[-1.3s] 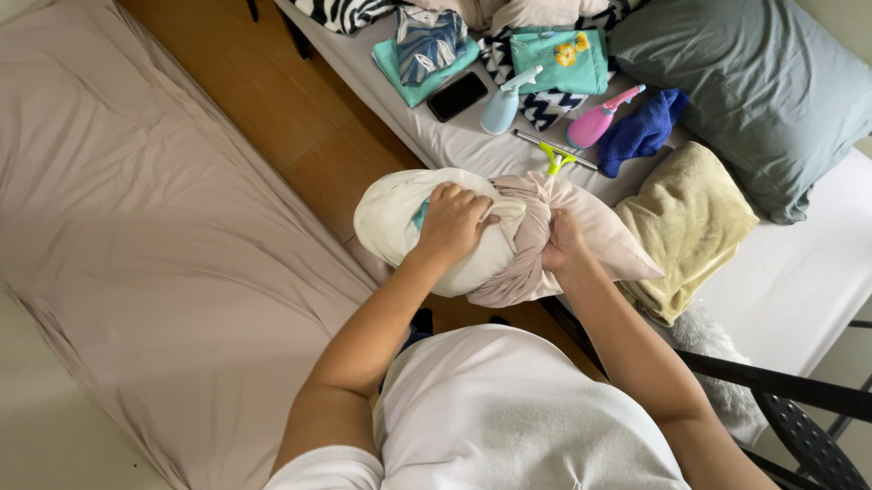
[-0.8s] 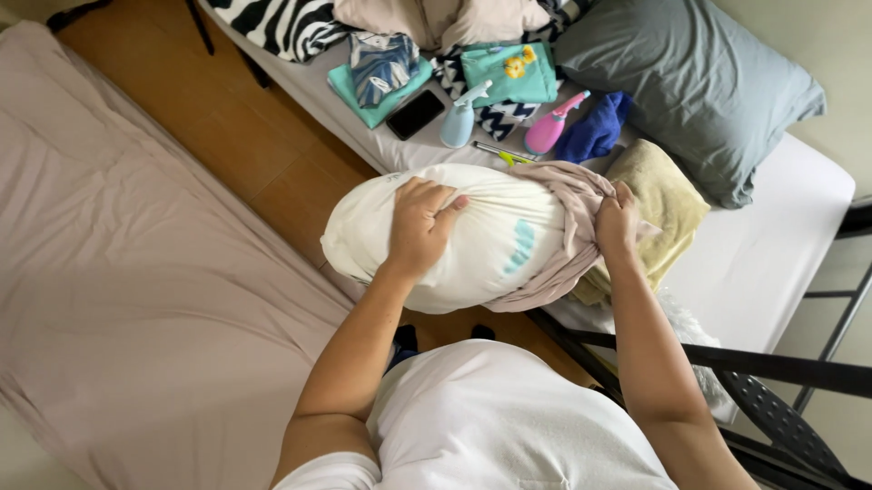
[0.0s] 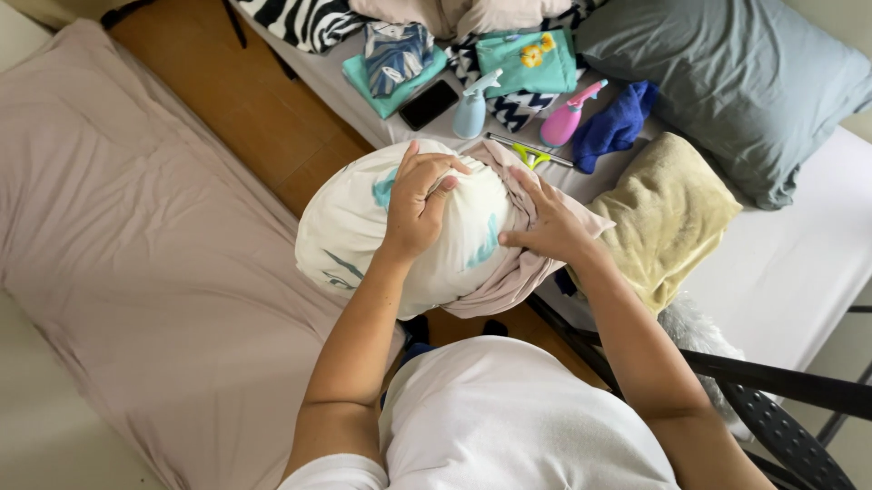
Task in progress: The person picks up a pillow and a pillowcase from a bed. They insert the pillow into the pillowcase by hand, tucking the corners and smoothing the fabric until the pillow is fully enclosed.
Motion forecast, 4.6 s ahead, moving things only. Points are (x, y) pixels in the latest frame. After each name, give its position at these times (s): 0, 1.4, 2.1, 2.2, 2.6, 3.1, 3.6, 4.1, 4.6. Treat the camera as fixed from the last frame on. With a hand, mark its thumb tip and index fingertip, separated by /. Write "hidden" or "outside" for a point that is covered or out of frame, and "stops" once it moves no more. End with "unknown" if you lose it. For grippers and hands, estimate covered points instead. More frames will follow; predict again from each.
white pillow with teal feather print: (406, 229) (472, 195) (540, 184) (515, 174) (383, 145) (272, 94) (305, 84) (328, 26) outside
pale pink pillowcase: (531, 234) (580, 218) (611, 250) (609, 203) stops
left hand: (456, 179)/(465, 175) (522, 195)/(525, 185) (527, 145)/(522, 135) (500, 135)/(495, 125) (340, 125)/(331, 106) (383, 169)/(383, 174) (374, 99)/(385, 119) (348, 38)/(355, 44) outside
right hand: (501, 243)/(514, 169) (628, 176)/(634, 186) (620, 228)/(657, 197) (558, 237)/(582, 188) (462, 177)/(463, 163) (349, 120)/(363, 96) (436, 185)/(479, 127) (434, 134)/(432, 134) (393, 51)/(390, 50)

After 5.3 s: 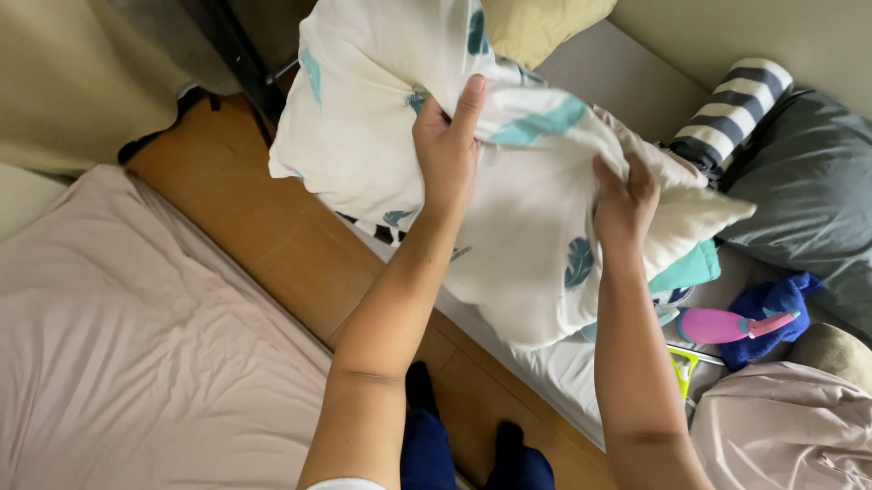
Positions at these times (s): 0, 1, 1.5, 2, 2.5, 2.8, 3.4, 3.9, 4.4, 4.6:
white pillow with teal feather print: (490, 157) (533, 113) (494, 106) stops
blue leaf-print pillowcase: (543, 241) (543, 241) (531, 267) (515, 266) (437, 268) (440, 300) (392, 330) (345, 363) (396, 342) (399, 350)
left hand: (474, 84)/(476, 104) (475, 188)/(478, 195) (517, 264)/(508, 260) (493, 261)/(488, 261) (409, 292)/(404, 283) (433, 337)/(419, 326) (357, 347)/(366, 347) (369, 331)/(371, 328) (311, 337)/(319, 338) (312, 353)/(320, 354)
right hand: (601, 164)/(603, 154) (594, 183)/(583, 185) (535, 281)/(559, 282) (489, 294)/(494, 288) (474, 280)/(467, 272) (452, 312)/(444, 306) (429, 330)/(428, 327) (379, 347)/(381, 332) (413, 259)/(409, 265) (425, 251)/(427, 250)

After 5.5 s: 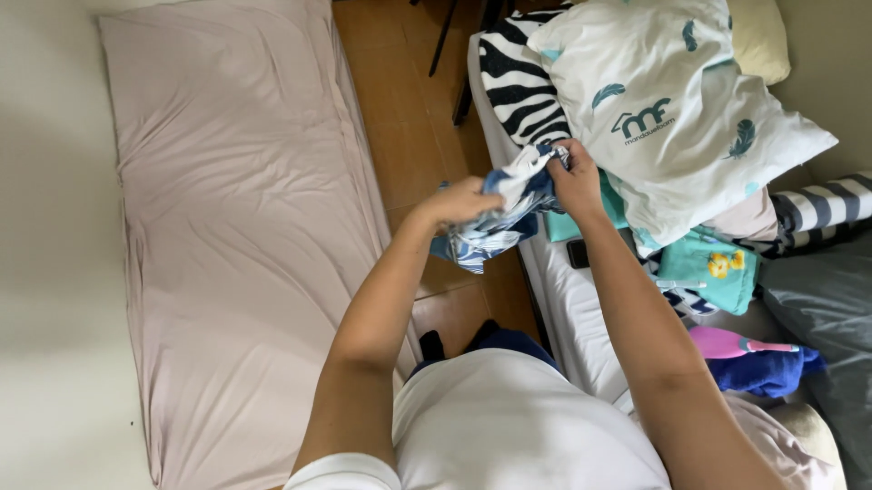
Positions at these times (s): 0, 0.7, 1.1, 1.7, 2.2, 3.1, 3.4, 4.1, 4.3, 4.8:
white pillow with teal feather print: (672, 109) (672, 109) (672, 109) (672, 64) (683, 62) (601, 118) (604, 127) (617, 128) (614, 149) (605, 128)
blue leaf-print pillowcase: (501, 211) (537, 153) (504, 131) (507, 116) (510, 115) (473, 134) (446, 132) (414, 128) (413, 123) (433, 154)
left hand: (503, 213)/(500, 215) (535, 112)/(543, 114) (541, 95)/(546, 96) (551, 82)/(552, 88) (563, 82)/(556, 91) (500, 102)/(492, 117) (433, 91)/(434, 103) (411, 72)/(404, 76) (406, 74)/(403, 82) (448, 114)/(440, 123)
right hand: (549, 159)/(553, 152) (597, 118)/(600, 117) (614, 87)/(612, 106) (620, 61)/(609, 89) (619, 77)/(614, 99) (547, 41)/(567, 18) (537, 73)/(559, 62) (625, 74)/(642, 50) (624, 96)/(636, 75) (604, 72)/(617, 53)

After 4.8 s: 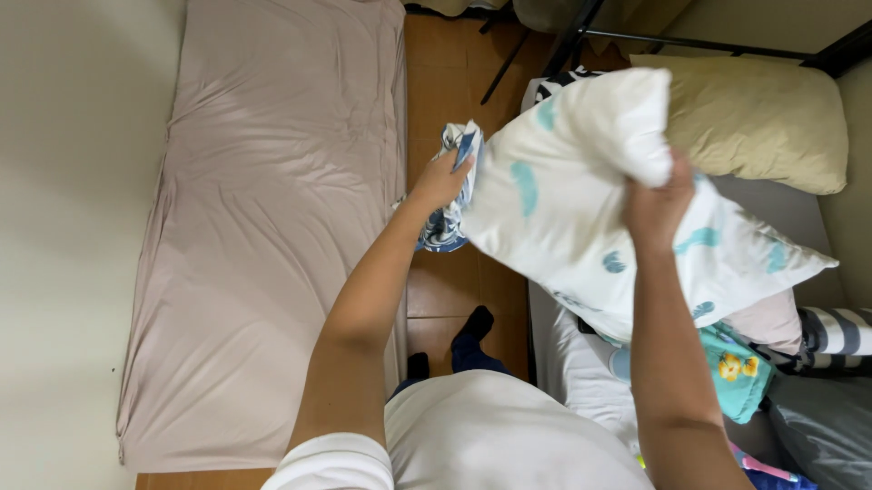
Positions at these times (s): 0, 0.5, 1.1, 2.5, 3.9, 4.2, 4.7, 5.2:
white pillow with teal feather print: (620, 218) (587, 239) (620, 243) (628, 244) (658, 201) (648, 186) (654, 160) (668, 185)
blue leaf-print pillowcase: (447, 191) (420, 184) (482, 132) (530, 159) (604, 102) (598, 90) (588, 61) (599, 96)
left hand: (472, 158)/(463, 163) (498, 161)/(491, 157) (516, 166)/(509, 135) (608, 198)/(624, 180) (584, 155)/(581, 147) (590, 153)/(591, 147) (579, 109)/(584, 103) (585, 146)/(576, 143)
right hand: (634, 162)/(651, 147) (509, 217)/(530, 180) (519, 188)/(526, 179) (610, 173)/(617, 157) (560, 178)/(601, 159) (577, 180)/(597, 169) (619, 139)/(632, 136) (646, 153)/(656, 149)

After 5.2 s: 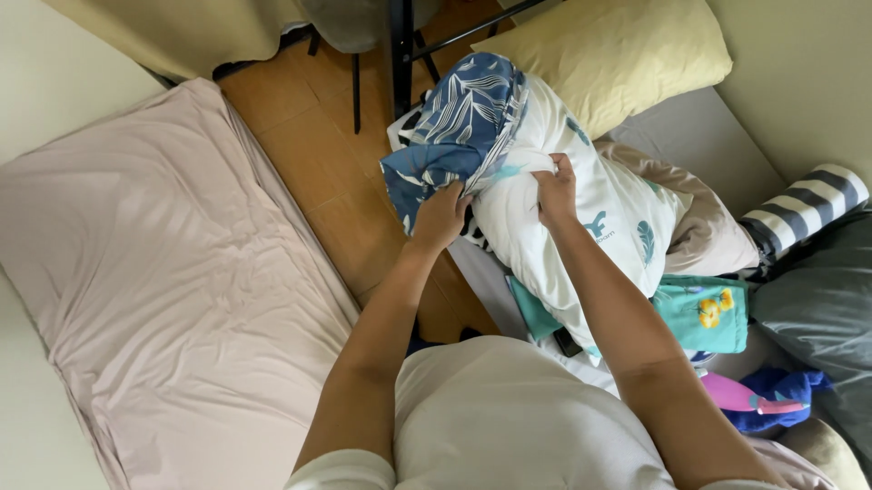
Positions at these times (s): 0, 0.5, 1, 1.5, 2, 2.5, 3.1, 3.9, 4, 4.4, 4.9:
white pillow with teal feather print: (570, 204) (576, 217) (566, 210) (552, 208) (546, 222) (557, 241) (592, 284) (610, 300) (608, 303) (607, 317) (623, 333)
blue leaf-print pillowcase: (456, 136) (444, 168) (429, 160) (419, 158) (416, 169) (406, 174) (413, 190) (422, 228) (425, 237) (493, 215) (492, 250)
left hand: (470, 197)/(461, 191) (487, 221)/(480, 236) (447, 186)/(432, 172) (474, 196)/(468, 191) (474, 179)/(461, 171) (465, 139)/(453, 135) (485, 173)/(483, 174) (484, 201)/(483, 195) (505, 203)/(502, 204) (566, 278)/(560, 249) (569, 270)/(561, 244)
right hand: (532, 166)/(540, 157) (525, 169)/(532, 162) (475, 216)/(478, 205) (482, 191)/(478, 191) (503, 152)/(531, 130) (495, 188)/(507, 175) (496, 249)/(488, 228) (509, 258)/(504, 240) (501, 270)/(495, 246) (529, 232)/(528, 228) (554, 280)/(550, 254)

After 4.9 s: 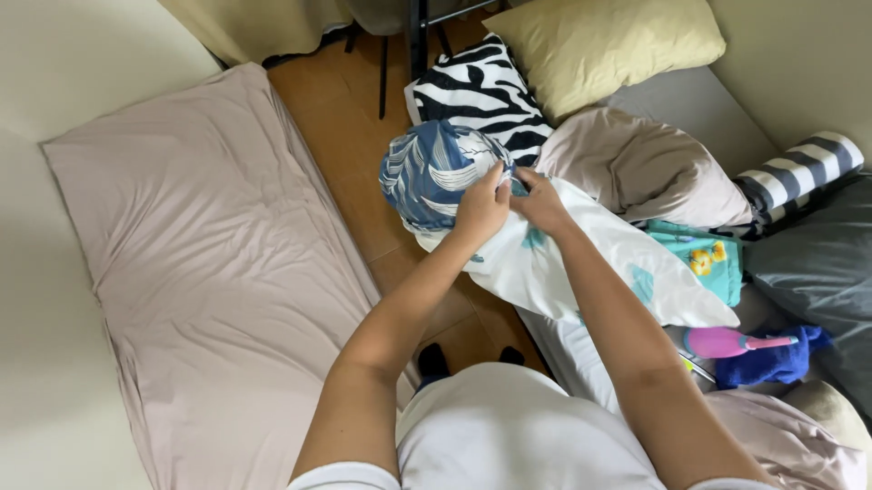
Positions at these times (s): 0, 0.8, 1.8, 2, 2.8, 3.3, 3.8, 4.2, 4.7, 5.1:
white pillow with teal feather print: (565, 248) (559, 255) (551, 236) (551, 236) (592, 188) (607, 182) (610, 209) (615, 225) (606, 234) (626, 225)
blue leaf-print pillowcase: (443, 170) (430, 176) (486, 147) (496, 149) (521, 124) (534, 110) (497, 145) (484, 172) (488, 176) (495, 177)
left hand: (509, 181)/(503, 161) (506, 189)/(507, 174) (444, 214)/(444, 189) (459, 219)/(459, 204) (532, 200)/(530, 187) (533, 195)/(527, 183) (522, 209)/(505, 197) (506, 215)/(511, 216) (532, 202)/(536, 203) (548, 197)/(538, 199)
right hand: (503, 202)/(500, 179) (504, 217)/(500, 211) (574, 159)/(555, 150) (588, 155)/(569, 143) (511, 252)/(535, 229) (538, 207)/(539, 216) (580, 156)/(568, 157) (548, 177)/(560, 172) (549, 264)/(594, 230) (564, 238)/(594, 197)

